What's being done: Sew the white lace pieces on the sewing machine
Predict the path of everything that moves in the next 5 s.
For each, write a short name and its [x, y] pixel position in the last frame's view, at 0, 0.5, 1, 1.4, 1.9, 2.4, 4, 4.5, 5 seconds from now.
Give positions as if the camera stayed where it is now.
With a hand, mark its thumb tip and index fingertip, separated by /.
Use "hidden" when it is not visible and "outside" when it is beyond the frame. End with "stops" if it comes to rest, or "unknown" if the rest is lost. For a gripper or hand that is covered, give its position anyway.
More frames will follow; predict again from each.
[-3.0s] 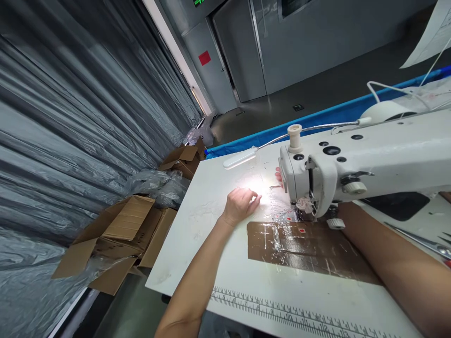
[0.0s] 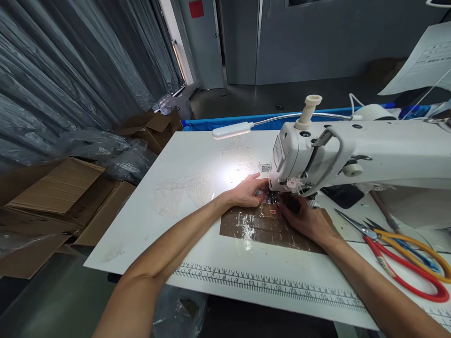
white lace piece: [258, 185] [258, 184] [258, 184] [258, 185] [257, 181] [254, 176] stops
white lace piece: [199, 191] [199, 191] [199, 191] [199, 191] [199, 191] [199, 191] [199, 191] [166, 203] [164, 218]
left hand: [264, 198]/[277, 194] [263, 198]/[276, 195] [263, 198]/[276, 194] [263, 198]/[275, 197] [254, 182]/[255, 181] [267, 198]/[269, 201] [165, 186]/[169, 187] [164, 185]/[169, 185] [195, 206]/[200, 200]
right hand: [279, 203]/[283, 200] [280, 203]/[283, 199] [280, 203]/[283, 199] [281, 204]/[283, 198] [288, 202]/[289, 197] [283, 201]/[280, 197] unknown

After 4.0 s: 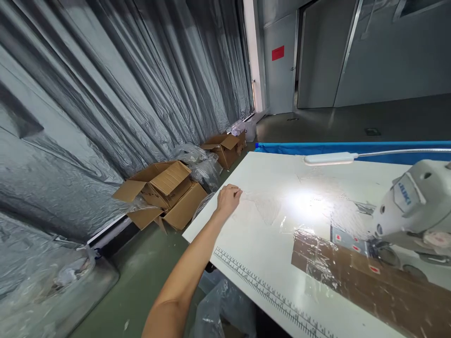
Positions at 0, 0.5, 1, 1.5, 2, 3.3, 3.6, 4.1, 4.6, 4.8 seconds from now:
white lace piece: [261, 206] [262, 207] [266, 220] [291, 248] [369, 295] [335, 286] [332, 285] [328, 268] [323, 264] [322, 265]
left hand: [239, 192]/[242, 194] [240, 191]/[243, 193] [273, 219]/[277, 215] [257, 202]/[259, 197] [319, 248]/[334, 248] [358, 263]/[344, 247] [332, 268]/[336, 248] [339, 251]/[327, 228] [331, 248]/[328, 227] [344, 286]/[348, 266]

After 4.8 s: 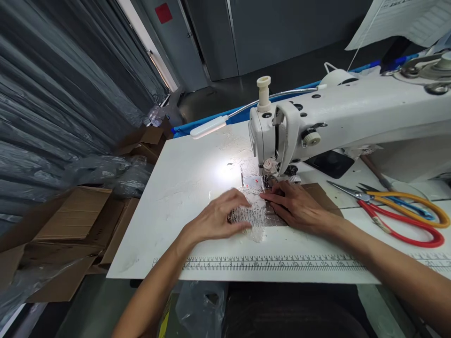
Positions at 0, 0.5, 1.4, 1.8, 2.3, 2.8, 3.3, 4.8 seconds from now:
left hand: [251, 226]/[252, 209] [258, 236]/[258, 233] [256, 232]/[259, 233] [257, 232]/[259, 232] [257, 232]/[260, 233] [265, 236]/[262, 223] [242, 191]/[238, 194] [267, 219]/[259, 195]
right hand: [273, 207]/[259, 196] [275, 210]/[260, 199] [274, 209]/[259, 200] [279, 206]/[262, 196] [278, 215]/[261, 210] stops

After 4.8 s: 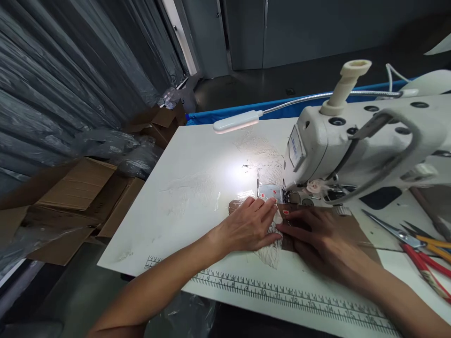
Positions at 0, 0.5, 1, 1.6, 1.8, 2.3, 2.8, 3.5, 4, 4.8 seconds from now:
white lace piece: [266, 233] [272, 229] [272, 227] [273, 228] [274, 228] [274, 225] [276, 223] [269, 206] [274, 208] [274, 209]
left hand: [284, 241]/[276, 210] [285, 221]/[285, 205] [280, 220]/[284, 203] [282, 221]/[286, 204] [281, 222]/[286, 205] [283, 222]/[286, 214] [283, 216]/[284, 205] [262, 190]/[265, 180] [277, 238]/[278, 226] [280, 220]/[278, 220]
right hand: [295, 240]/[278, 230] [301, 233]/[282, 218] [298, 233]/[280, 218] [300, 232]/[281, 219] [298, 232]/[282, 220] [301, 232]/[282, 218] [300, 225]/[283, 210] [299, 225]/[284, 209] [332, 238]/[311, 222] [297, 229]/[289, 219]

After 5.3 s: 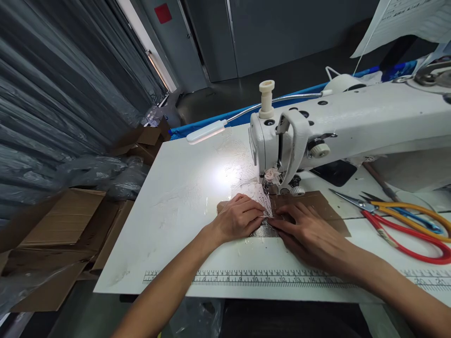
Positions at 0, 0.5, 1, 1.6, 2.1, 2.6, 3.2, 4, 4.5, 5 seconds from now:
white lace piece: [254, 199] [255, 199] [255, 195] [250, 190] [250, 188] [250, 190] [252, 192] [248, 185] stops
left hand: [265, 218]/[265, 219] [265, 220]/[266, 220] [269, 222]/[265, 222] [264, 212]/[265, 212] [265, 210]/[266, 209] [264, 209]/[265, 207] [264, 209]/[265, 211] [265, 218]/[265, 214] [263, 216]/[266, 209] [265, 216]/[266, 202]
right hand: [286, 232]/[269, 224] [282, 212]/[268, 202] [282, 211]/[268, 204] [279, 208]/[266, 199] [291, 200]/[285, 202] [284, 208]/[270, 200] [284, 206]/[270, 197] [283, 212]/[267, 205] [280, 207]/[268, 197] [279, 209]/[268, 199]

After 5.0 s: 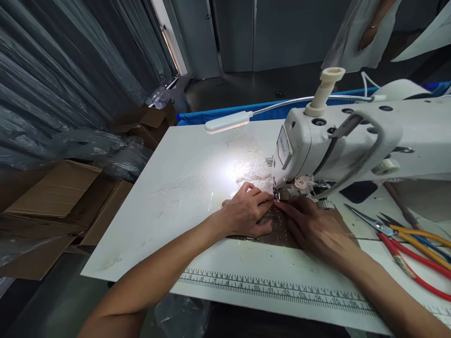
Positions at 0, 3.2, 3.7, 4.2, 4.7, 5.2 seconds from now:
white lace piece: [258, 184] [257, 174] stops
white lace piece: [171, 192] [158, 198] [187, 194] [273, 318] [280, 225] [270, 235]
left hand: [273, 222]/[275, 208] [160, 182]/[160, 181] [185, 185]/[185, 187] [282, 299]/[284, 294] [261, 212]/[261, 207] [276, 237]/[266, 199]

